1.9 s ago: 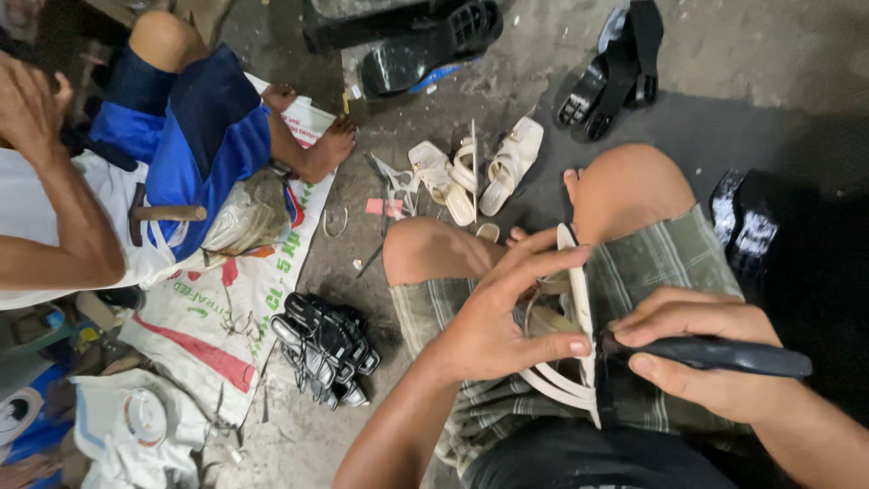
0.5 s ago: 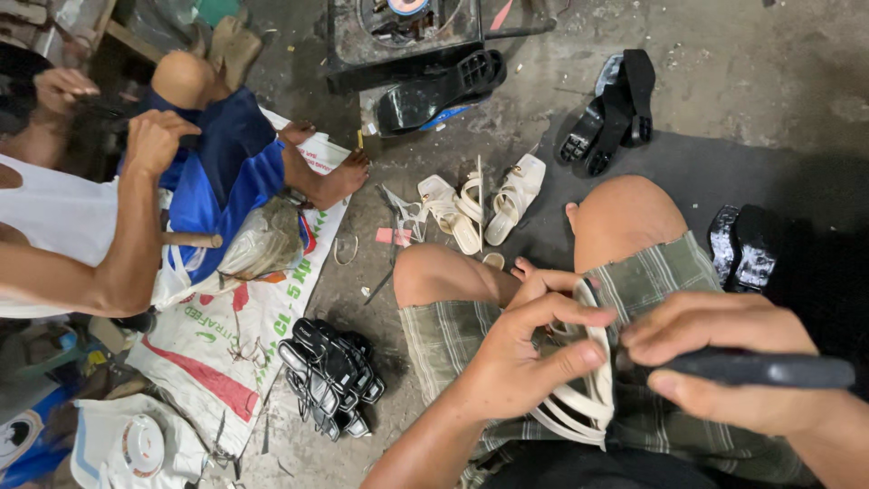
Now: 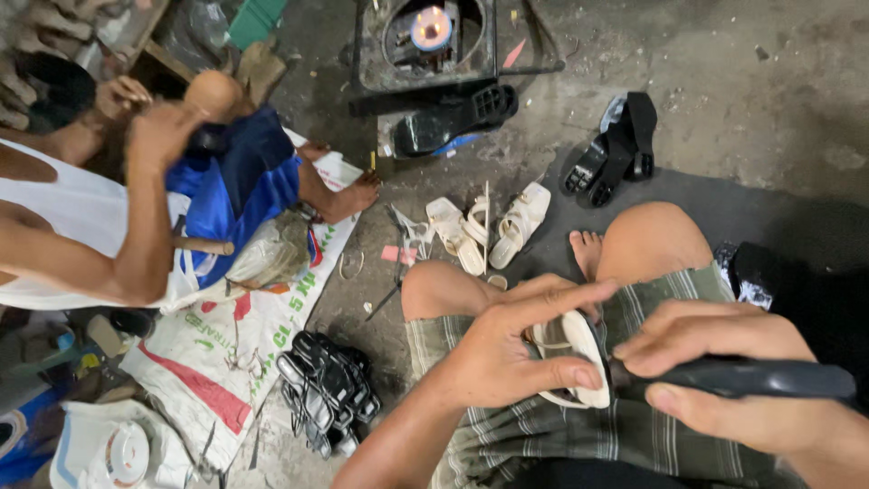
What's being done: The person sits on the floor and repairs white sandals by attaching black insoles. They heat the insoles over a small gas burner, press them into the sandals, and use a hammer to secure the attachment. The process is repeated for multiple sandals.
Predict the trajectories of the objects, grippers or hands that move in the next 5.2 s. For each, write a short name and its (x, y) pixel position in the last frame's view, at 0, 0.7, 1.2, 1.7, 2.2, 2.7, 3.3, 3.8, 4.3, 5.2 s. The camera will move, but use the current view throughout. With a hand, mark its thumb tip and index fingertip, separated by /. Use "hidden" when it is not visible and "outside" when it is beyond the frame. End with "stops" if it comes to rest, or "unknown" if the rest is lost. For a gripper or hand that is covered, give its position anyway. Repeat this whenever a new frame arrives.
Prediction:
white strappy sandal: (578, 356) (562, 372) (570, 377) (570, 365) (574, 293) (604, 285) (621, 297) (630, 306) (618, 348) (623, 384)
black-handled hammer: (740, 378) (701, 408) (691, 414) (694, 416) (710, 391) (739, 371) (750, 370) (761, 360) (754, 388) (733, 379)
left hand: (607, 388)/(609, 283) (598, 432)/(617, 383) (596, 461)/(591, 338) (593, 443)/(604, 344) (607, 334)/(525, 241) (620, 368)/(590, 238) (636, 388)/(626, 264) (643, 380)/(616, 263) (619, 380)/(599, 228) (621, 371)/(633, 274)
right hand: (655, 404)/(643, 377) (649, 446)/(633, 425) (636, 459)/(621, 445) (641, 467)/(627, 452) (635, 376)/(643, 342) (673, 378)/(665, 360) (684, 396)/(675, 382) (692, 398)/(680, 382) (689, 417)/(677, 403) (659, 407)/(647, 389)

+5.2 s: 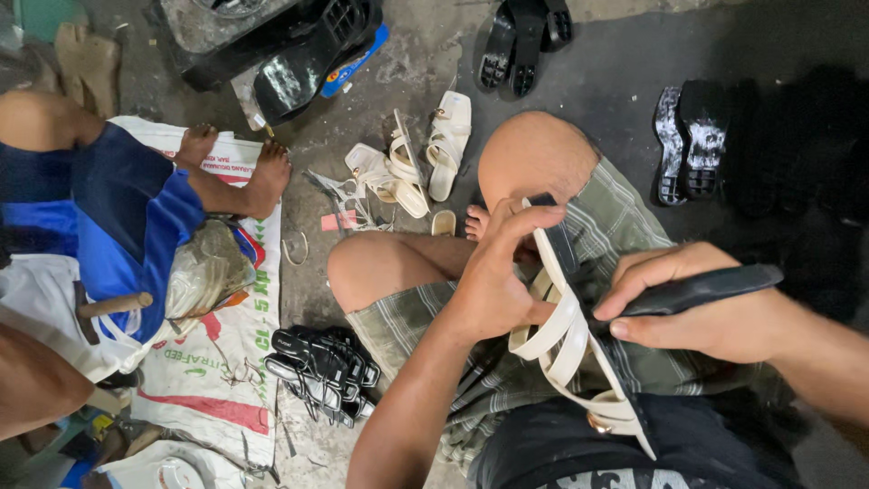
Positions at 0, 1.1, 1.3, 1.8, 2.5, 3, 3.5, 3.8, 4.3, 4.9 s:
white strappy sandal: (577, 333) (589, 352) (587, 353) (517, 260) (525, 283) (665, 43) outside outside outside hidden
black-handled hammer: (690, 292) (690, 274) (681, 249) (653, 298) (618, 358) (618, 358) hidden hidden hidden hidden
left hand: (575, 314)/(558, 210) (567, 297)/(560, 211) (568, 300)/(562, 213) (496, 225)/(475, 165) (533, 305)/(535, 268) (561, 207)/(543, 162) (574, 139)/(562, 124) (569, 140)/(557, 127) (640, 86)/(623, 68) (607, 50)/(598, 57)
right hand: (624, 336)/(609, 320) (619, 309)/(604, 295) (608, 301)/(597, 289) (659, 376)/(594, 310) (613, 336)/(597, 288) (761, 138)/(728, 131) outside/(851, 81) outside (757, 69)/(752, 68) outside

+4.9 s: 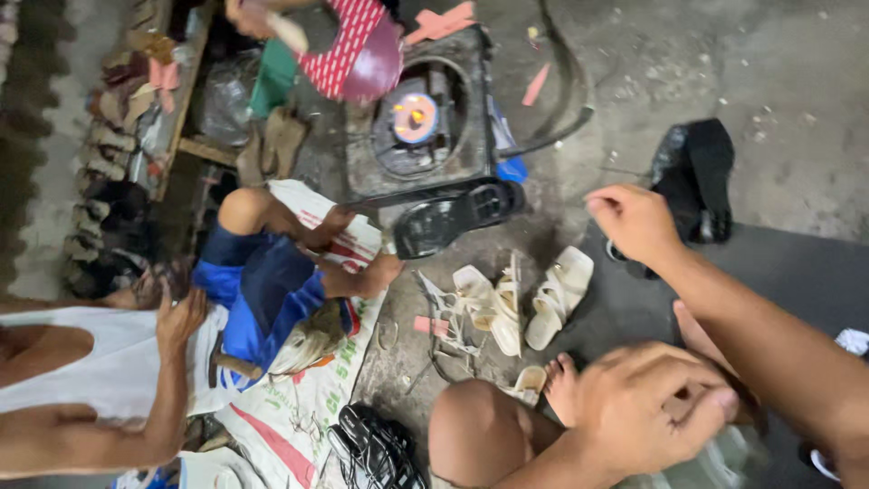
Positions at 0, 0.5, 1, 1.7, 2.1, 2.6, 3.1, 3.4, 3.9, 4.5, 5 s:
black sole: (455, 217) (455, 217) (459, 217) (434, 131) (446, 169) (477, 187) (457, 157) (400, 123) (396, 143) (707, 476) (696, 469)
white strappy sandal: (508, 304) (508, 304) (508, 304) (508, 304) (508, 304) (508, 304) (508, 304) (508, 304) (508, 304) (508, 304) (520, 289)
left hand: (716, 394)/(704, 390) (483, 253)/(451, 217) (454, 229)/(450, 213) (435, 209)/(396, 188) (447, 227)/(411, 207) (495, 233)/(446, 193) (458, 202)/(433, 196) (414, 163)/(388, 160) (416, 175)/(384, 177) (518, 267)/(516, 275) (531, 326)/(532, 322)
right hand: (597, 207)/(596, 201) (504, 229)/(496, 204) (474, 216)/(454, 190) (456, 156)/(473, 104) (483, 182)/(469, 133) (538, 188)/(511, 137) (540, 162)/(533, 86) (542, 163)/(540, 89) (551, 146)/(558, 76) (805, 453)/(804, 418) (812, 403)/(813, 380)

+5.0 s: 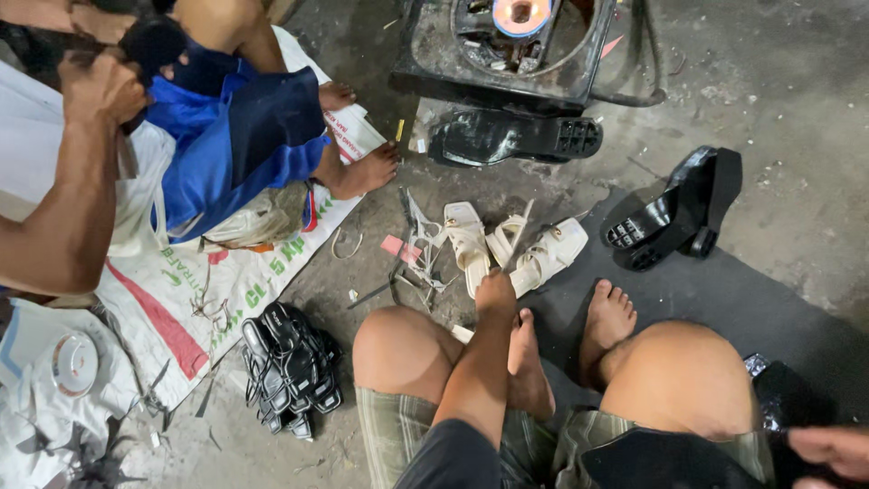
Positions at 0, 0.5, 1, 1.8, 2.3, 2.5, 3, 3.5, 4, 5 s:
black sole: (672, 462) (672, 462) hidden hidden hidden hidden (785, 470) outside outside outside
white strappy sandal: (509, 244) (562, 262) (584, 84) (511, 27) (554, 101) (556, 352) outside outside outside outside
left hand: (507, 283)/(507, 280) (500, 274)/(511, 269) (528, 235)/(504, 197) (570, 245)/(547, 206) (523, 197)/(461, 165) (468, 298)/(469, 217) (388, 478)/(362, 387) outside/(532, 435) outside outside
right hand: (746, 425)/(751, 407) (644, 285)/(626, 233) (613, 110)/(626, 73) (521, 30)/outside (580, 106)/(593, 72) (608, 309)/(593, 274) (792, 483)/(812, 477) outside outside outside

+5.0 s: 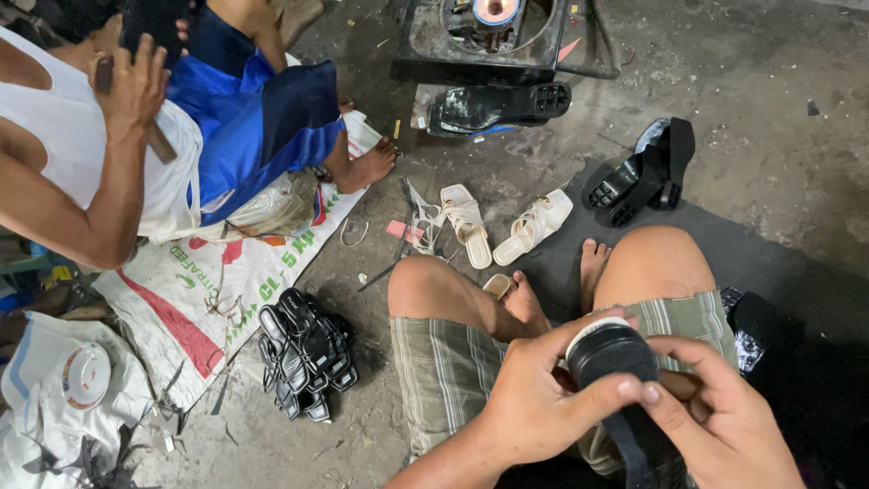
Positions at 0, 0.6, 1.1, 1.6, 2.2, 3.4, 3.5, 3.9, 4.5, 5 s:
black sole: (627, 401) (613, 409) (673, 362) (644, 406) (636, 402) (609, 406) (610, 406) (595, 393) (580, 389) (582, 387)
white strappy sandal: (592, 387) (581, 373) (649, 316) (620, 344) (620, 336) (628, 349) (633, 347) (611, 323) (599, 308) (599, 298)
left hand: (623, 384)/(619, 319) (613, 377)/(611, 329) (545, 363)/(514, 313) (640, 452)/(610, 376) (632, 438)/(626, 402) (613, 374)/(617, 340) (613, 369)/(614, 344) (576, 342)/(578, 327) (599, 328)/(601, 293) (594, 307)/(591, 291)
right hand: (653, 394)/(647, 355) (628, 410)/(627, 361) (729, 385)/(738, 363) (667, 368)/(668, 326) (661, 363)/(674, 325) (644, 372)/(652, 348) (644, 372)/(656, 347) (656, 348)/(659, 335) (626, 333)/(627, 319) (613, 314)/(611, 300)

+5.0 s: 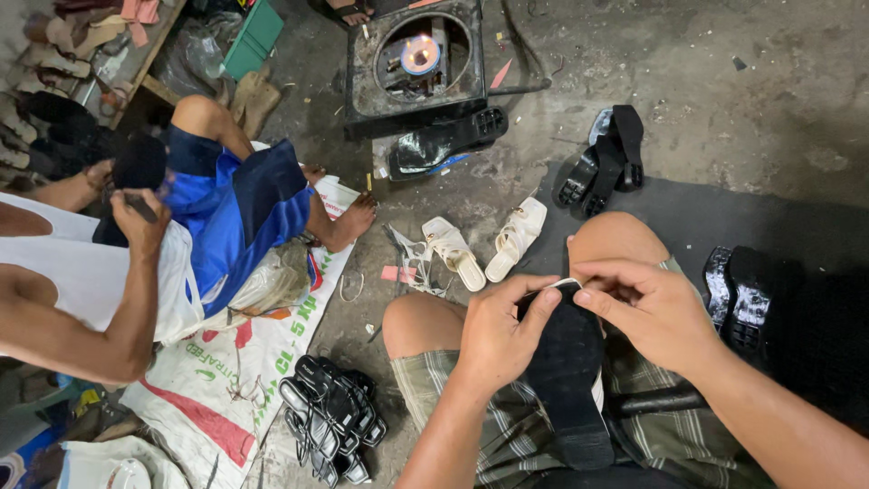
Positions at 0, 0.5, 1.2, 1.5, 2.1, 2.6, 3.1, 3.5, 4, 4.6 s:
black sole: (570, 374) (550, 354) (559, 325) (570, 329) (609, 316) (634, 324) (607, 312) (577, 314) (584, 309) hidden
white strappy sandal: (568, 285) (532, 392) (545, 339) (556, 339) (589, 346) (640, 376) (612, 342) (584, 332) (593, 321) (540, 233)
left hand: (557, 294)/(555, 280) (498, 271)/(497, 256) (615, 339)/(610, 313) (615, 341)/(606, 319) (614, 339)/(607, 302) (630, 384)/(617, 335) (575, 415)/(555, 363) (542, 393)/(519, 342) (566, 362)/(538, 338) (538, 332)/(519, 303)
right hand: (587, 297)/(585, 284) (593, 304)/(584, 280) (633, 343)/(624, 303) (645, 346)/(632, 311) (671, 338)/(656, 305) (679, 403)/(655, 342) (617, 397)/(593, 344) (582, 349)/(572, 316) (573, 359)/(566, 343) (587, 325)/(573, 299)

